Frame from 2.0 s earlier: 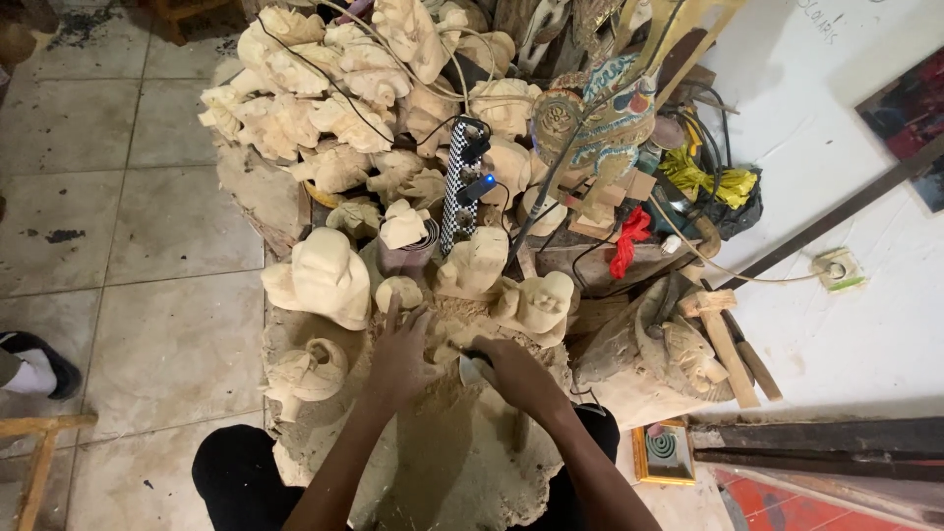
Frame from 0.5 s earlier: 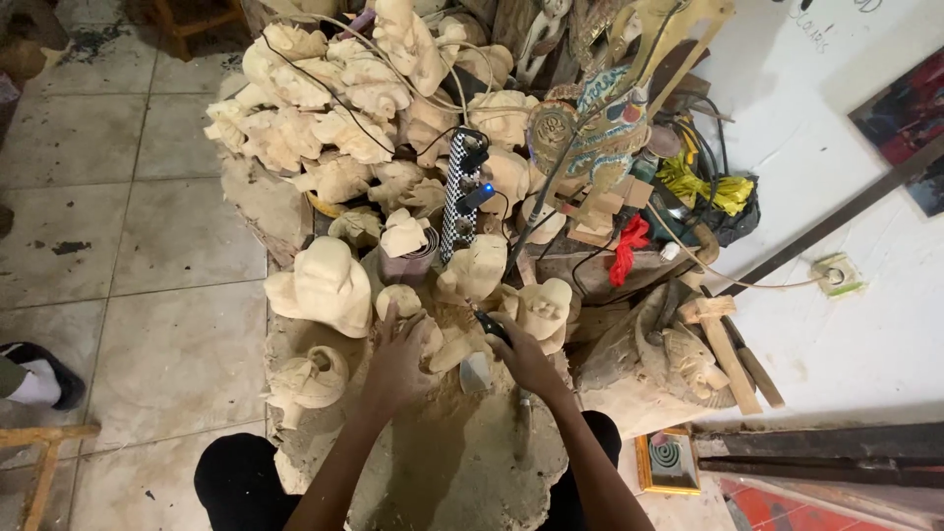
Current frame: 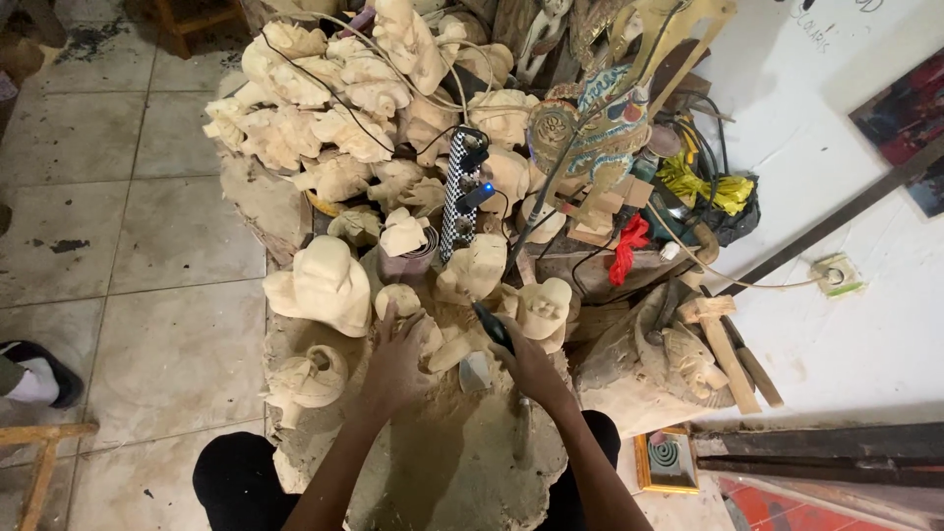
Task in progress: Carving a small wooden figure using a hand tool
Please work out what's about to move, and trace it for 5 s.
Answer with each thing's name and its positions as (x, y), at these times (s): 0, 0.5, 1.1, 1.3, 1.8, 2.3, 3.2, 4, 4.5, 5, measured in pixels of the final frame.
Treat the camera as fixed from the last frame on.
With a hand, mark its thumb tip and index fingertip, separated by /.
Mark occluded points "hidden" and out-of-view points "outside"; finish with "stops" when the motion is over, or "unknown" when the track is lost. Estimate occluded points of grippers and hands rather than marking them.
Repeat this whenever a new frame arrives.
black rotary carving tool: (493, 327) (490, 326) (488, 325) (485, 328) (499, 326) (518, 323) stops
small wooden figure with squarish head: (419, 330) (417, 330) (417, 329) (420, 330) (415, 329) (432, 307) (423, 290) stops
small wooden figure with rounded head: (537, 311) (537, 311) (537, 311) (537, 311) (537, 311) (537, 311) (541, 306) (551, 305) (457, 351) (453, 366)
left hand: (432, 378)/(430, 317) (432, 379)/(428, 318) (433, 382)/(429, 319) (445, 383)/(431, 317) (420, 348)/(385, 303) (458, 357)/(408, 289) (488, 356)/(482, 350) (540, 342)/(536, 279) (477, 362)/(456, 316) (418, 322)/(398, 265)
right hand: (487, 348)/(490, 316) (507, 361)/(501, 321) (499, 363)/(500, 315) (511, 371)/(496, 323) (459, 343)/(455, 312) (442, 356)/(462, 294) (524, 306)/(541, 289) (543, 313)/(575, 276) (463, 364)/(470, 323) (440, 307)/(450, 254)

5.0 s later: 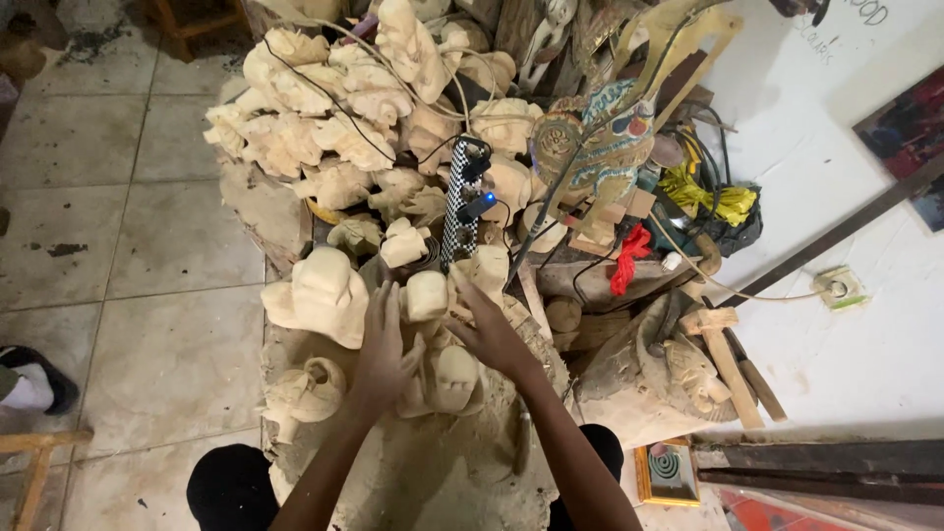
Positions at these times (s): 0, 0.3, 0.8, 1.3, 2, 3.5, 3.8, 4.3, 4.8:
small wooden figure with squarish head: (425, 302) (426, 296) (449, 288) (582, 302) (567, 318) (551, 325) stops
small wooden figure with rounded head: (444, 379) (444, 379) (444, 379) (444, 379) (444, 379) (430, 359) (426, 358) (430, 359) (434, 351)
small grey piece of sandpaper: hidden hidden hidden hidden hidden (511, 369) (506, 364) (460, 340) hidden
left hand: (418, 338)/(397, 280) (432, 325)/(405, 268) (450, 309)/(424, 250) (562, 309)/(580, 250) (544, 315)/(564, 284) (459, 378)/(440, 340) (446, 374)/(443, 353) (438, 356)/(445, 327) (438, 352)/(438, 323)
right hand: (440, 324)/(451, 269) (430, 313)/(436, 265) (456, 308)/(465, 250) (576, 308)/(608, 267) (562, 326)/(592, 296) (517, 364)/(514, 357) (523, 361)/(508, 349) (451, 365)/(455, 328) (464, 339)/(440, 336)

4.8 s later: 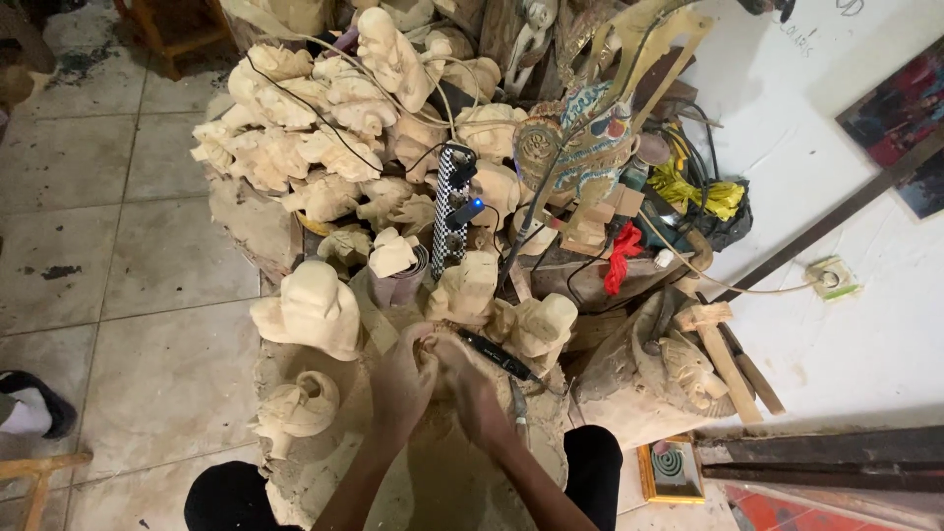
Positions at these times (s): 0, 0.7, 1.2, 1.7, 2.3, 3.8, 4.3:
left hand: (429, 358)/(427, 329) (425, 358)/(432, 330) (421, 353)/(424, 326) (412, 360)/(412, 336) (460, 388)/(439, 339) (436, 378)/(443, 339) (463, 383)/(459, 329)
right hand: (451, 344)/(430, 342) (444, 370)/(427, 340) (445, 377)/(436, 331) (463, 356)/(455, 339) (446, 361)/(436, 337) (458, 389)/(443, 361) (461, 359)/(451, 337)

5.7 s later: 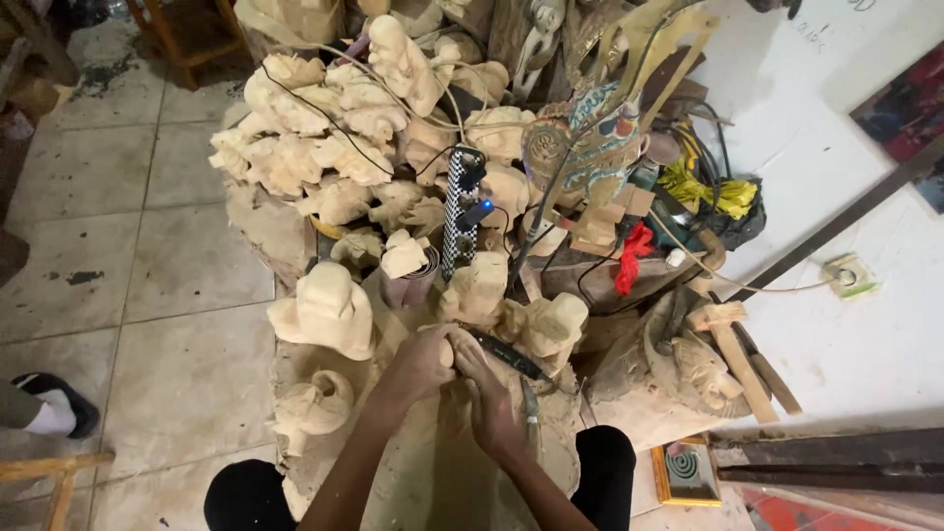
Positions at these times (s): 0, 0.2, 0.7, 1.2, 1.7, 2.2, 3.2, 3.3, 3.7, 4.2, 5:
small wooden figure with rounded head: (447, 353) (457, 355) (451, 343) (441, 337) (448, 339) (438, 336) (452, 341) (450, 346) (447, 355) stops
small grey piece of sandpaper: hidden hidden hidden hidden (477, 353) (481, 348) (491, 339) hidden hidden hidden hidden
left hand: (464, 372)/(465, 341) (470, 382)/(470, 315) (451, 346)/(440, 317) (458, 356)/(448, 310) (449, 352)/(449, 313) (435, 345)/(429, 311) (463, 382)/(437, 313) (469, 388)/(447, 316) (459, 376)/(461, 355) (458, 383)/(430, 335) (458, 385)/(425, 330)
right hand: (470, 385)/(457, 351) (494, 351)/(481, 333) (500, 347)/(487, 328) (470, 339)/(461, 314) (478, 344)/(467, 323) (481, 362)/(474, 338) (500, 334)/(487, 314) (489, 328)/(476, 317) (472, 338)/(457, 328) (473, 355)/(464, 346) (472, 372)/(451, 354)

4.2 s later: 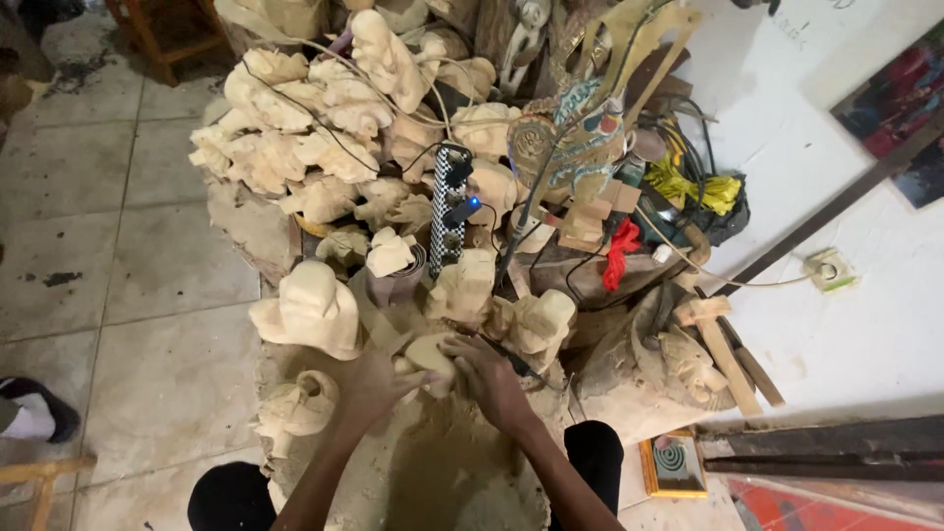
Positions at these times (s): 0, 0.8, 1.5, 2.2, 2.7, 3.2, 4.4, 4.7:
small wooden figure with rounded head: (426, 361) (429, 354) (432, 360) (434, 354) (437, 353) (432, 345) (419, 353) (421, 340)
left hand: (440, 383)/(411, 336) (441, 385)/(406, 330) (449, 400)/(418, 323) (449, 378)/(415, 306) (432, 391)/(435, 303) (447, 372)/(422, 341) (424, 349)/(389, 311) (424, 340)/(410, 308)
right hand: (455, 354)/(446, 345) (454, 371)/(433, 354) (447, 350)/(441, 332) (460, 346)/(452, 327) (462, 333)/(455, 318) (446, 341)/(438, 325) (465, 343)/(454, 318) (473, 340)/(457, 319)

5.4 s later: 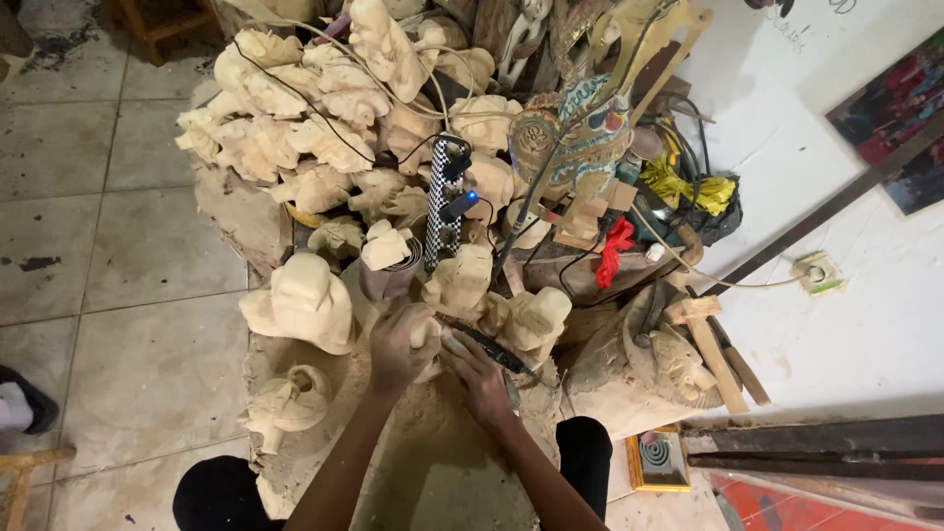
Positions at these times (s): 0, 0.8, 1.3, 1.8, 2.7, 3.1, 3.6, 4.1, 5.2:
right hand: (445, 365)/(436, 349) (465, 346)/(455, 329) (455, 352)/(454, 324) (460, 361)/(447, 343) (455, 375)/(438, 362) (453, 376)/(439, 357) (457, 358)/(453, 343) (467, 365)/(454, 337) (456, 360)/(453, 344)

